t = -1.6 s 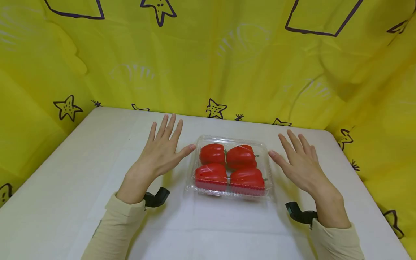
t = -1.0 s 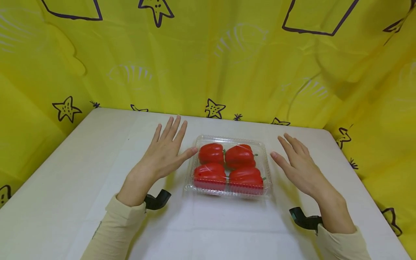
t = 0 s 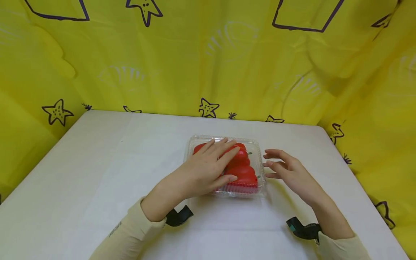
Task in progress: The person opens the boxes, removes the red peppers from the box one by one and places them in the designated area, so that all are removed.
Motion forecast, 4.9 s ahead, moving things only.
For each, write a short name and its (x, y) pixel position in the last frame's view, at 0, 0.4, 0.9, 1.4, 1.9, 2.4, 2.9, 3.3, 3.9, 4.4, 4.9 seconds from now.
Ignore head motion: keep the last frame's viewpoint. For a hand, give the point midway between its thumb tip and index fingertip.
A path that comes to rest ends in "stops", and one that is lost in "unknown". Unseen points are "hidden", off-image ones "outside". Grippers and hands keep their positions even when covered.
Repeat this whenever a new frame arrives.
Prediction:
left hand: (240, 164) (260, 179) (266, 184) (268, 190) (267, 191) (267, 190) (268, 187) (267, 186) (263, 183) (242, 177) (220, 174)
right hand: (270, 157) (268, 161) (265, 167) (266, 172) (267, 175) (265, 175) (264, 174) (265, 173) (266, 166) stops

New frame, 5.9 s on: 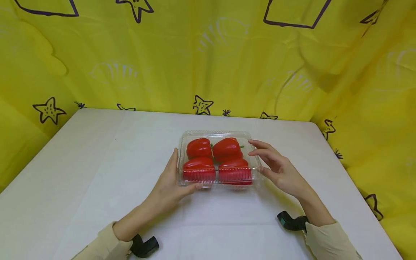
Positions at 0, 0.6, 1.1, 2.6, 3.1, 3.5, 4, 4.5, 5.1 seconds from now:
clear plastic clamshell box: (217, 159) (217, 159) (217, 159) (218, 150) (218, 147) (218, 152) (217, 158) stops
left hand: (192, 165) (190, 165) (188, 163) (193, 166) (193, 171) (193, 174) (194, 173) (194, 169) (195, 169)
right hand: (257, 163) (257, 163) (257, 163) (261, 130) (260, 127) (258, 130) (255, 135) (256, 137) (240, 157)

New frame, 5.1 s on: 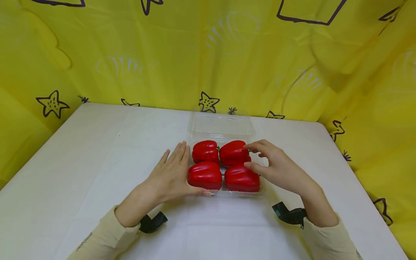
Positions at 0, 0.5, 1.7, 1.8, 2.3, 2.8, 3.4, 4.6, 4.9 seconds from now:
red bell pepper: (242, 178) (241, 178) (240, 178) (239, 178) (241, 177) (241, 176) (242, 174) (256, 161) (260, 158)
right hand: (248, 157) (240, 176) (239, 180) (239, 180) (242, 179) (241, 176) (241, 174) (254, 160) (259, 156)

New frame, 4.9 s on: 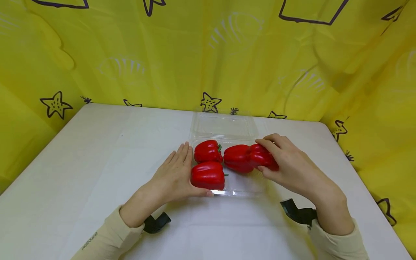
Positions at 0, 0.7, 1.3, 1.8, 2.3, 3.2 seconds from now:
red bell pepper: (264, 157) (279, 147) (282, 146) (282, 147) (279, 151) (278, 150)
right hand: (262, 156) (280, 147) (282, 145) (281, 146) (278, 148) (278, 147)

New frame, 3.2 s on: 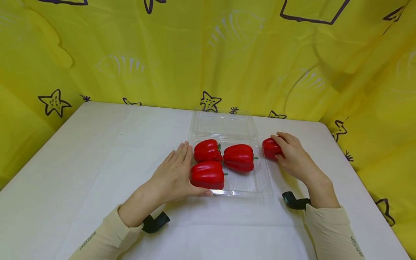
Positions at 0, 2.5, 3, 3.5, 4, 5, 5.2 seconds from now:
right hand: (278, 147) (239, 161) (236, 163) (234, 164) (234, 165) (240, 159) (242, 158)

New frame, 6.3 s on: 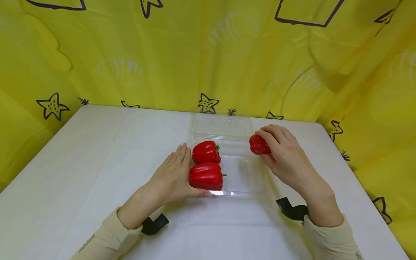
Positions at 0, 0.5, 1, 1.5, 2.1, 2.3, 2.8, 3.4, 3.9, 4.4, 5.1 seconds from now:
red bell pepper: (263, 144) (273, 141) (286, 139) (300, 138) (308, 140) (309, 141) (311, 145) (309, 151) (307, 153) (307, 152) hidden
right hand: (263, 145) (274, 142) (286, 140) (301, 138) (308, 140) (310, 141) (311, 144) (309, 152) (307, 152) (309, 145) (289, 137)

